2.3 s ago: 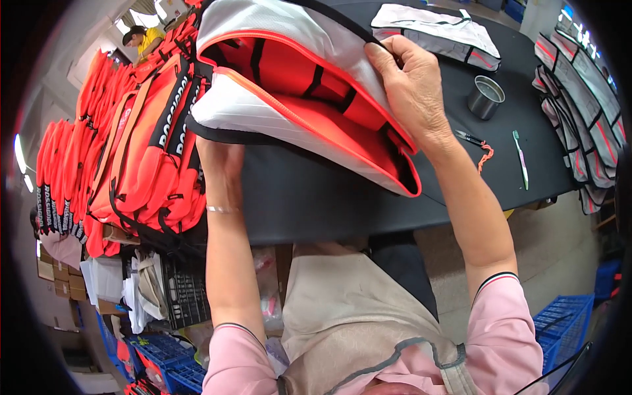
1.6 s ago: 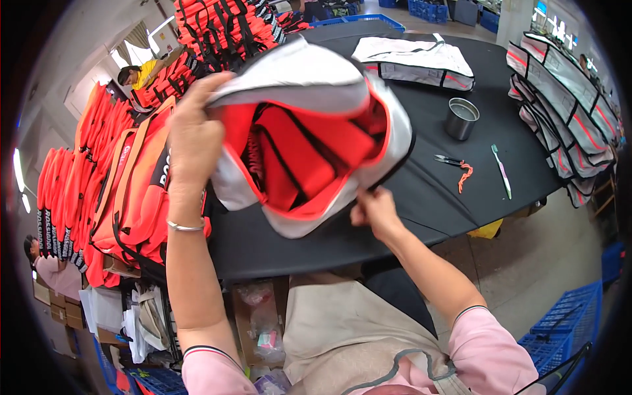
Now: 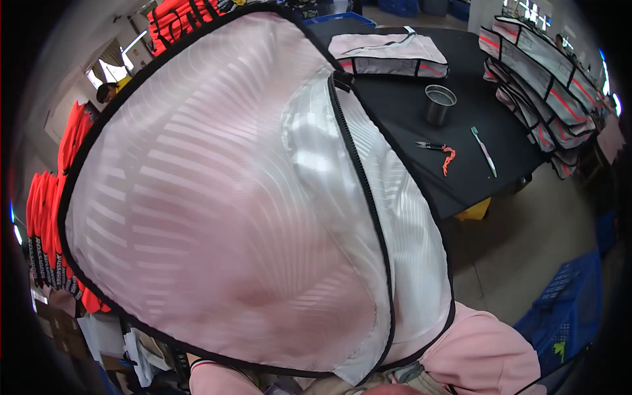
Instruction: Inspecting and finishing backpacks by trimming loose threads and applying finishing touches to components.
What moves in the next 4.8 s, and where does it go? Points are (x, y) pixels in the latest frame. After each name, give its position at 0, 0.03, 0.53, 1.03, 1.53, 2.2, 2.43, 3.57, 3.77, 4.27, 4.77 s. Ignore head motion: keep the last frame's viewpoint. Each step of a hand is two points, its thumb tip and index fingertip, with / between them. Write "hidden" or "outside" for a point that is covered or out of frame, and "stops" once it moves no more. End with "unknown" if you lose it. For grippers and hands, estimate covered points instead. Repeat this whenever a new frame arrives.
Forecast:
neon orange backpack with white lining: (252, 202) (252, 203) (273, 223) (290, 235) (294, 216) (249, 368) (288, 364) (274, 351) (273, 359) (275, 372) (259, 392)
left hand: (124, 215)/(138, 196) (126, 214)/(140, 195) (148, 209)/(159, 196) (164, 247)/(173, 236) (299, 377)/(305, 374) outside (328, 377)/(328, 374) (220, 335)/(226, 341) (212, 340)/(219, 349) (203, 347)/(197, 340) (193, 335)/(183, 313)
right hand: (318, 190)/(313, 181) (319, 190)/(314, 180) (332, 172)/(326, 162) (341, 166)/(335, 155) (354, 169)/(348, 156) (274, 266)/(266, 254) (276, 297)/(269, 288) (279, 361)/(278, 360) (288, 376)/(288, 373) outside/(328, 393) outside

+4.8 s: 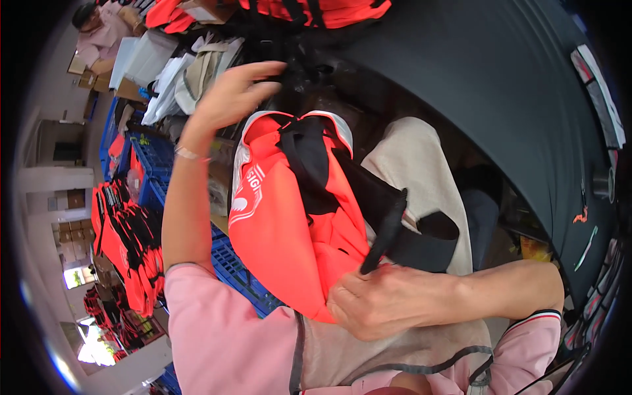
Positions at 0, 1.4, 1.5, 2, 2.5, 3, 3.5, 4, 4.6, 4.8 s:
neon orange backpack with white lining: (301, 212) (319, 159) (326, 149) (356, 132) (394, 139) (401, 155) (408, 188) (403, 196) (406, 176) (426, 176)
left hand: (272, 89)/(279, 61) (244, 180)/(236, 168) (265, 155)/(237, 152) (228, 61)/(228, 57) (264, 90)/(256, 91) (230, 113)/(261, 113) (356, 94)/(364, 89) (254, 269)/(272, 225) (213, 72)/(225, 39) (440, 191)/(472, 129)
right hand: (362, 301)/(370, 302) (394, 201)/(389, 181) (395, 203)/(390, 184) (518, 237)/(511, 212) (563, 215)/(555, 197) (535, 193)/(531, 186) (525, 190)/(523, 176) (530, 194)/(527, 184) (532, 173)/(528, 164) (532, 162)/(527, 155)

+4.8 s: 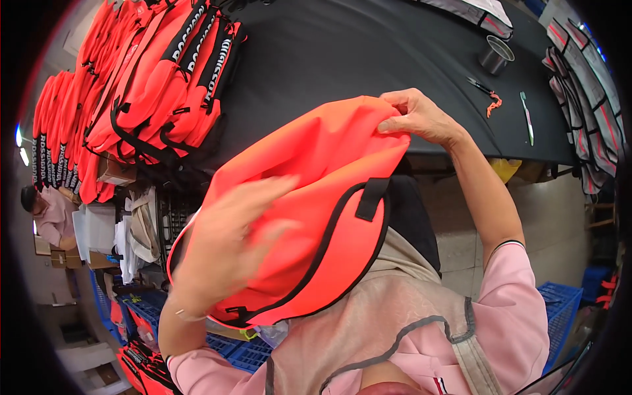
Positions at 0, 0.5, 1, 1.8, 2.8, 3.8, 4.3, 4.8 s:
neon orange backpack with white lining: (301, 212) (286, 203) (295, 221) (297, 228) (342, 203) (320, 218) (314, 199) (317, 198)
left hand: (283, 226)/(272, 170) (364, 234)/(373, 210) (288, 168)/(275, 158) (296, 161)/(293, 153) (368, 173)/(356, 143) (374, 150)/(374, 102) (360, 90)/(342, 83) (376, 92)/(360, 86)
right hand: (379, 126)/(376, 123) (326, 108)/(340, 113) (351, 116)/(358, 97) (346, 210)/(349, 202) (393, 198)/(416, 197) (348, 223)/(366, 224) (360, 204)/(374, 200) (346, 242)/(360, 240)

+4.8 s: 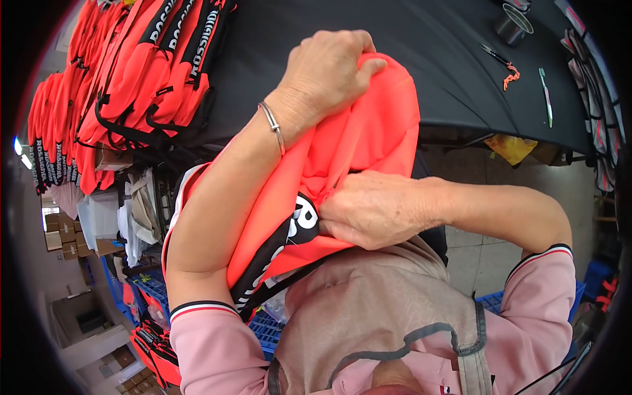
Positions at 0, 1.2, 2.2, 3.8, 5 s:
neon orange backpack with white lining: (306, 178) (300, 193) (312, 191) (281, 167) (265, 146)
left hand: (375, 55)/(357, 49) (289, 182)/(264, 167) (310, 180)/(299, 175) (253, 122)/(233, 128) (152, 70)/(161, 70)
right hand: (339, 227)/(355, 224) (383, 241)/(390, 236) (384, 234)/(377, 220) (345, 178)/(346, 162) (359, 174)/(374, 154)

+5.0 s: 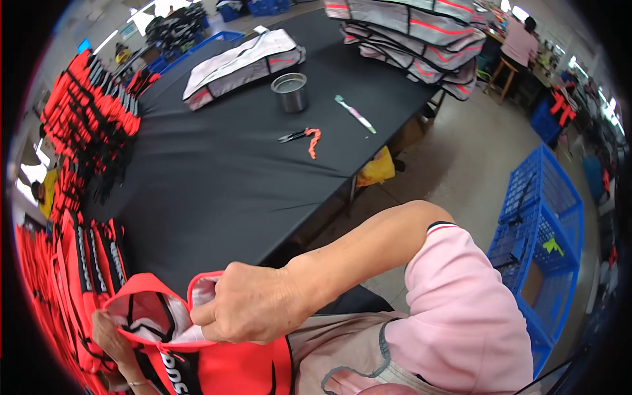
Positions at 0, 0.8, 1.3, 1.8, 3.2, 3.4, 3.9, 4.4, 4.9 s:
neon orange backpack with white lining: (193, 341) (207, 355) (213, 366) (215, 358) (213, 355) (198, 358) (177, 303) (210, 288) (204, 351)
left hand: (103, 319)/(108, 316) outside/(136, 386) unknown
right hand: (231, 332)/(228, 319) (297, 281)/(305, 274) (270, 326)/(267, 316) (231, 264)/(250, 258) (185, 257)/(186, 272) (190, 247)/(188, 257) (267, 153)/(248, 160) (185, 195)/(186, 164) (142, 234)/(186, 265)

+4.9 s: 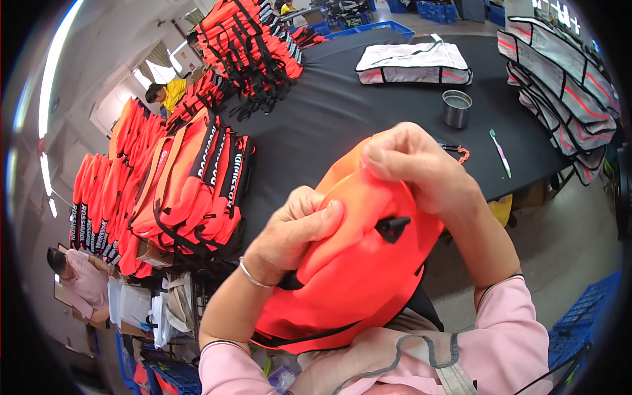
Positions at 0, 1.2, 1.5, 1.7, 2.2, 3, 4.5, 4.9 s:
neon orange backpack with white lining: (346, 257) (277, 208) (247, 207) (251, 216) (274, 222) (339, 239) (284, 227) (288, 222)
left hand: (328, 205)/(356, 213) (100, 166)/(127, 153) (106, 172)/(114, 157) (114, 159)/(129, 164) (169, 135)/(180, 133) (331, 262)/(338, 223) (274, 128)/(300, 109) (274, 170)/(280, 178)
right hand: (372, 150)/(376, 190) (385, 174)/(376, 166) (343, 152)/(332, 144) (340, 172)/(325, 174) (319, 187)/(284, 201) (317, 188)/(329, 190) (319, 194)/(320, 195) (334, 196)/(318, 189)

